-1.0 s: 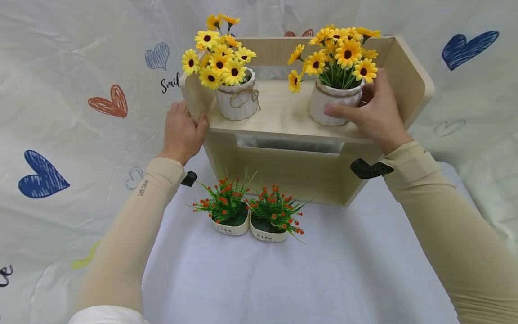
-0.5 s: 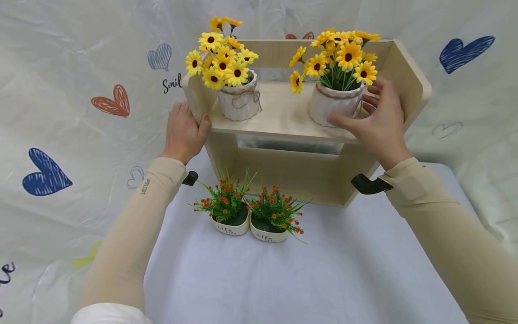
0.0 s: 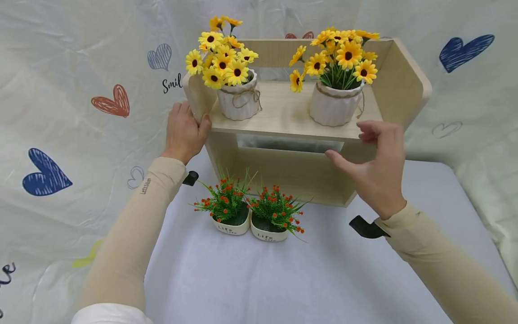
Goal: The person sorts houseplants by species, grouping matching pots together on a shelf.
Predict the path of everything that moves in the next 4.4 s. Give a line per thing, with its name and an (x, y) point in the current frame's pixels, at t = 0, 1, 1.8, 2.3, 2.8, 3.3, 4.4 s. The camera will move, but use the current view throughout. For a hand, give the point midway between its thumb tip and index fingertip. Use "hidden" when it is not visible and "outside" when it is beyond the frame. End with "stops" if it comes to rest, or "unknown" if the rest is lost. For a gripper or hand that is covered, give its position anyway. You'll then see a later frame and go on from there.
right hand: (351, 140) (316, 205) (289, 220) (285, 218) (284, 219) stops

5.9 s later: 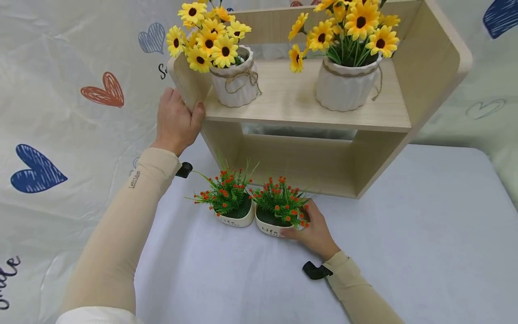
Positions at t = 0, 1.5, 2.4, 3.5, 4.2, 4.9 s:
small white oval pot with red flowers: (277, 215) (302, 179) (315, 170) (317, 168) (320, 167) (321, 166)
right hand: (292, 215) (320, 184) (330, 175) (329, 175) (333, 174) (332, 167)

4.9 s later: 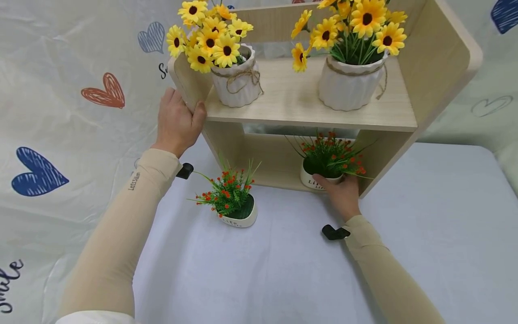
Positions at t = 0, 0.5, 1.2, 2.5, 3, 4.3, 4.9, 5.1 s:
small white oval pot with red flowers: (235, 204) (235, 204) (235, 204) (235, 204) (234, 204) (239, 203) (251, 204) (254, 201)
right hand: (335, 166) (342, 165) (346, 168) (275, 201) (257, 205) (255, 208) (266, 208) (269, 206)

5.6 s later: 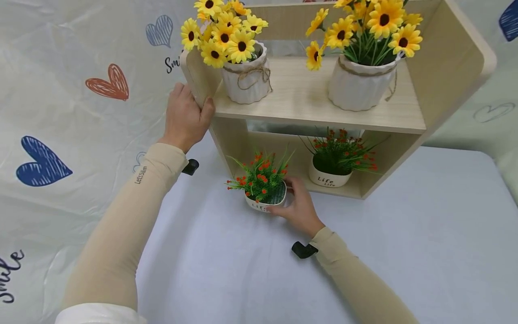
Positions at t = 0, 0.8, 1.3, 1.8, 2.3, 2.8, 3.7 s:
small white oval pot with red flowers: (265, 187) (263, 170) (262, 165) (262, 160) (261, 157) stops
right hand: (280, 194) (279, 173) (278, 169) (277, 163) (276, 159) (276, 157) unknown

